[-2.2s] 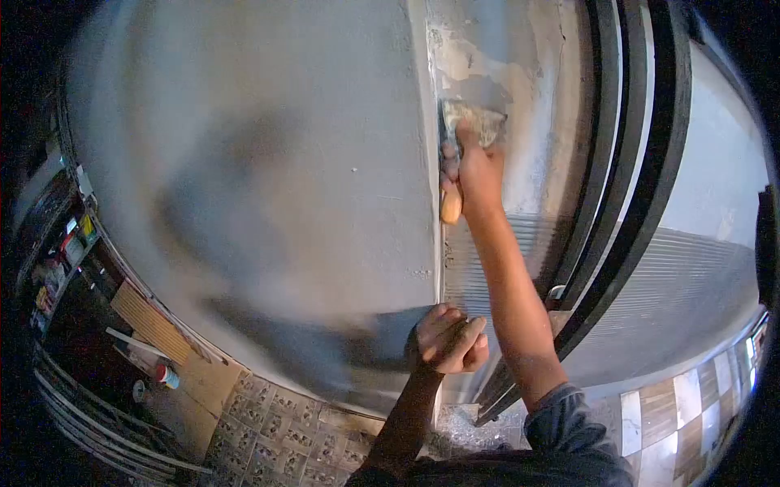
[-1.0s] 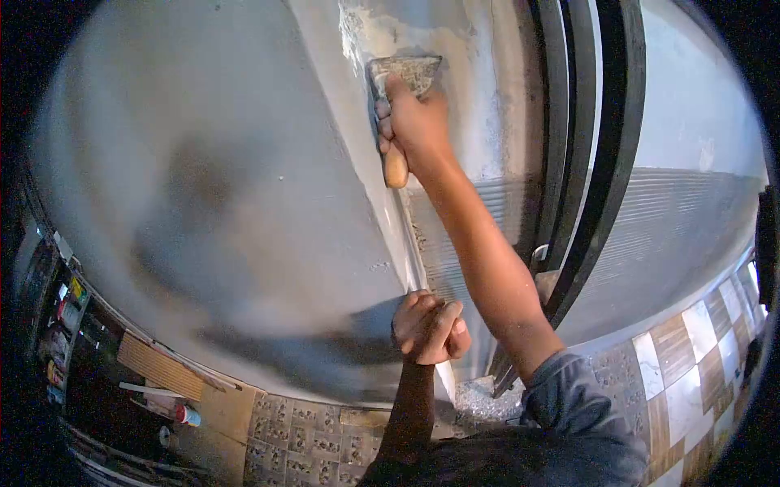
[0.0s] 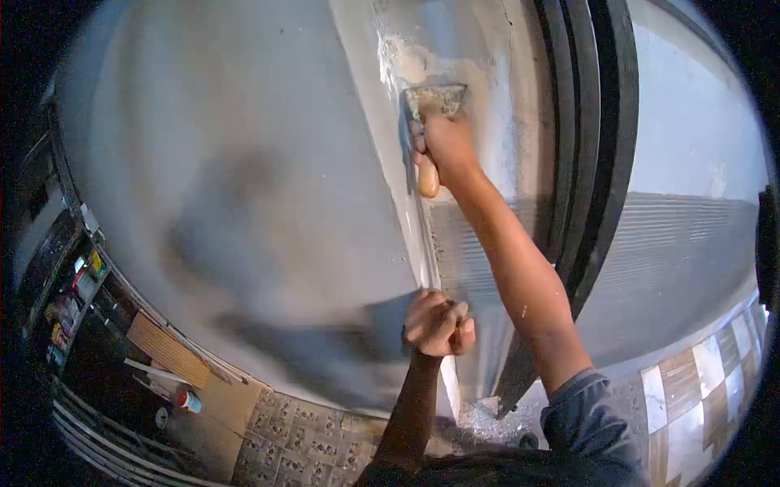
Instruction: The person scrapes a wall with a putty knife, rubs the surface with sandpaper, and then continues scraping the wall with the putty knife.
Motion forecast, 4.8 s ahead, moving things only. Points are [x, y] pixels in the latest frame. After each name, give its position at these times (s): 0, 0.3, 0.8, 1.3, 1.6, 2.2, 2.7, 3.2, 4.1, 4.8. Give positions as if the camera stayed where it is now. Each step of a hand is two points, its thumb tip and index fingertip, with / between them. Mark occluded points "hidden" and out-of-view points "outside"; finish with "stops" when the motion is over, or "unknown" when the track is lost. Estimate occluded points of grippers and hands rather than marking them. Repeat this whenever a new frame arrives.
putty knife with wooden handle: [431, 127] [446, 135] [454, 140] [430, 105] [425, 103] [431, 115] [429, 118] [437, 126] [480, 428] [500, 414]
left hand: [465, 311]/[462, 305] [471, 318]/[465, 310] [470, 325]/[464, 311] [468, 319]/[461, 304] [464, 318]/[458, 305] [470, 323]/[463, 312] [461, 330]/[458, 315] [468, 321]/[463, 307] [467, 360]/[472, 363] [467, 389]/[470, 389]
right hand: [422, 109]/[420, 121] [438, 113]/[438, 127] [446, 119]/[445, 132] [417, 87]/[418, 97] [414, 80]/[412, 91] [417, 93]/[415, 107] [419, 105]/[420, 120] [425, 102]/[423, 116] [477, 436]/[481, 433] [495, 417]/[495, 417]

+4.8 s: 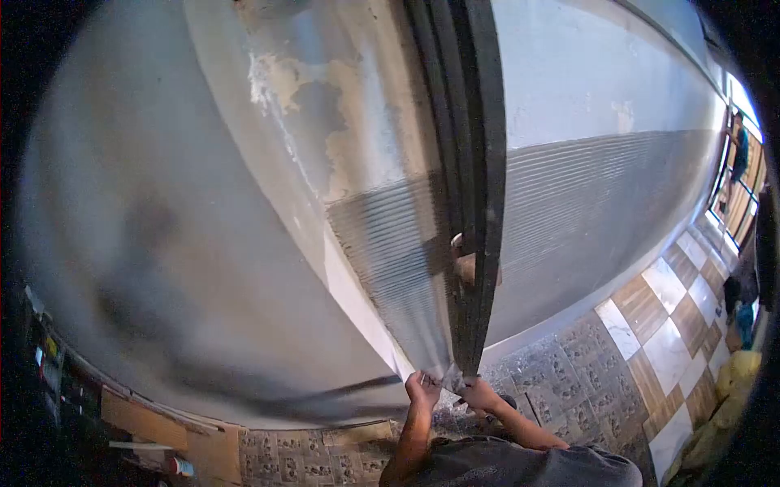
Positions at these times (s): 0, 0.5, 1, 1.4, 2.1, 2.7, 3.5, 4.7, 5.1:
putty knife with wooden handle: [459, 386] [446, 379] [442, 380] [425, 346] [416, 328] [420, 320] [412, 325] [408, 335] [405, 335]
left hand: [420, 371]/[423, 371] [418, 369]/[423, 366] [417, 367]/[423, 365] [412, 335]/[425, 333] [404, 319]/[418, 311] [396, 315]/[421, 303] [379, 317]/[420, 303] [379, 324]/[416, 314] [376, 326]/[412, 316]
right hand: [455, 390]/[456, 390] [441, 377]/[441, 383] [442, 381]/[439, 386] [430, 357]/[433, 360] [428, 327]/[421, 337] [431, 322]/[430, 325] [423, 324]/[427, 335] [417, 334]/[417, 349] [416, 333]/[414, 350]

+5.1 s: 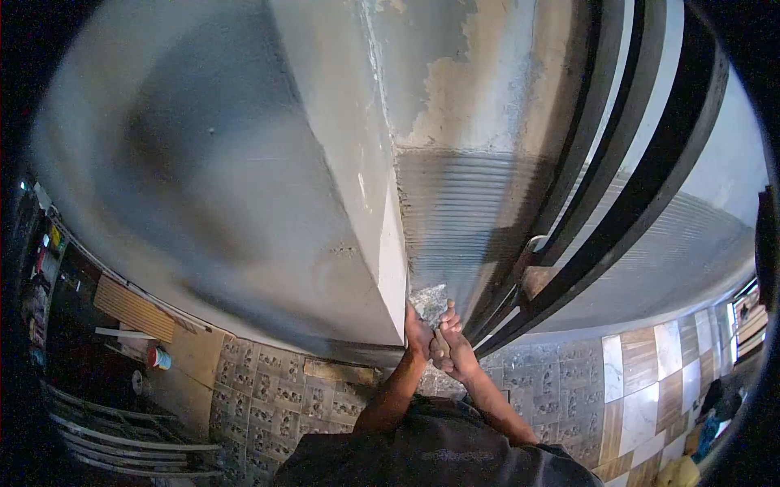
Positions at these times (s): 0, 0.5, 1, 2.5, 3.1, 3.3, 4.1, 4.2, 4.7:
putty knife with wooden handle: [435, 321] [444, 314] [441, 313] [447, 316] [454, 323] [452, 324] [457, 321] [461, 310] [477, 235]
left hand: [406, 298]/[451, 303] [415, 293]/[462, 292] [453, 310]/[463, 309] [454, 308]/[470, 308] [465, 321]/[475, 318] [462, 321]/[474, 317] [463, 306]/[474, 317] [469, 293]/[480, 305] [490, 211]/[507, 228]
right hand: [447, 323]/[440, 342] [455, 315]/[438, 330] [450, 322]/[442, 332] [460, 321]/[449, 336] [460, 330]/[452, 348] [459, 331]/[449, 345] [464, 329]/[454, 346] [473, 322]/[455, 338] [498, 251]/[474, 272]

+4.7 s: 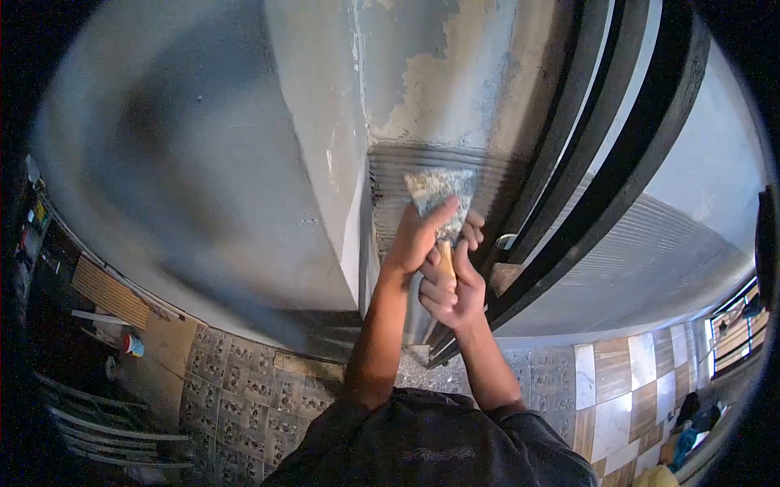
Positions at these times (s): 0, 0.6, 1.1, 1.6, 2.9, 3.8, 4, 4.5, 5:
putty knife with wooden handle: [444, 224] [453, 129] [442, 97] [448, 135] [438, 114] [435, 144] [435, 115] [442, 129] [438, 95]
left hand: [457, 201]/[474, 219] [448, 96]/[435, 119] [432, 58]/[423, 93] [440, 94]/[426, 115] [433, 73]/[421, 91] [428, 111]/[422, 128] [428, 76]/[419, 95] [425, 88]/[419, 106] [432, 52]/[439, 82]
right hand: [465, 242]/[440, 260] [476, 140]/[443, 163] [463, 109]/[432, 138] [465, 145]/[430, 169] [453, 130]/[416, 153] [437, 160]/[407, 163] [439, 135]/[400, 151] [446, 139]/[410, 160] [446, 104]/[406, 133]

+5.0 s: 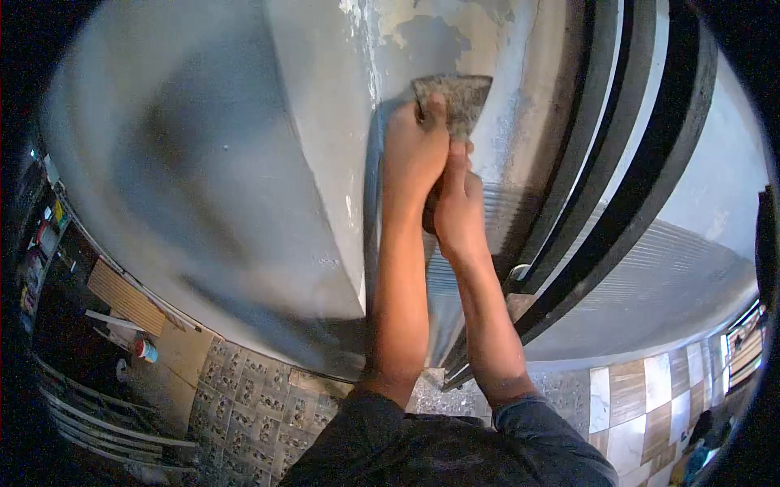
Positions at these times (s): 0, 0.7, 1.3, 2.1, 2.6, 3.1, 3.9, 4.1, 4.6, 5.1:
putty knife with wooden handle: [451, 134] [449, 120] [456, 161] [455, 164] [455, 159] [463, 151] [462, 207] [451, 227] [441, 240] [441, 242]
left hand: [444, 92]/[452, 120] [448, 76]/[443, 104] [456, 117]/[460, 149] [444, 122]/[433, 136] [448, 121]/[433, 132] [456, 119]/[466, 145] [450, 180]/[481, 197] [443, 202]/[469, 210] [432, 217]/[450, 221] [433, 216]/[450, 219]
right hand: [458, 144]/[421, 171] [453, 132]/[422, 154] [455, 172]/[428, 180] [463, 172]/[429, 181] [463, 175]/[429, 186] [481, 153]/[459, 186] [481, 216]/[461, 237] [463, 239]/[451, 258] [452, 255]/[439, 271] [451, 254]/[439, 273]

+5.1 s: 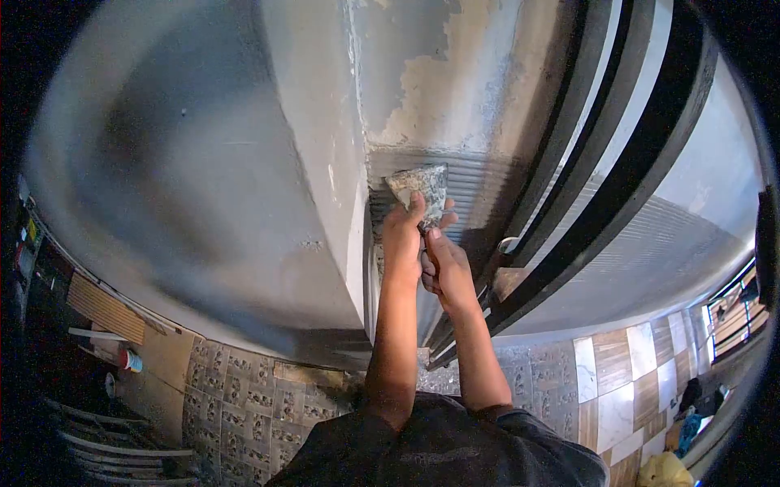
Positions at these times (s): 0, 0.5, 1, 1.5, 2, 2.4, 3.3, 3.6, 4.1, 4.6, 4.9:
putty knife with wooden handle: [427, 218] [426, 218] [449, 193] [409, 155] [432, 168] [422, 174] [419, 179] [420, 187] [416, 176] [421, 181] [420, 182]
left hand: [417, 190]/[434, 193] [416, 189]/[435, 192] [438, 166]/[467, 188] [377, 147]/[419, 143] [410, 147]/[442, 178] [405, 149]/[434, 177] [410, 153]/[419, 201] [410, 158]/[419, 200] [398, 152]/[419, 189] [400, 156]/[425, 192] [407, 148]/[429, 184]
right hand: [438, 230]/[426, 250] [437, 230]/[425, 249] [468, 202]/[435, 214] [428, 166]/[408, 181] [439, 179]/[433, 201] [422, 188]/[420, 210] [424, 192]/[415, 213] [425, 199]/[413, 217] [416, 188]/[413, 204] [420, 196]/[408, 212] [420, 191]/[410, 197]

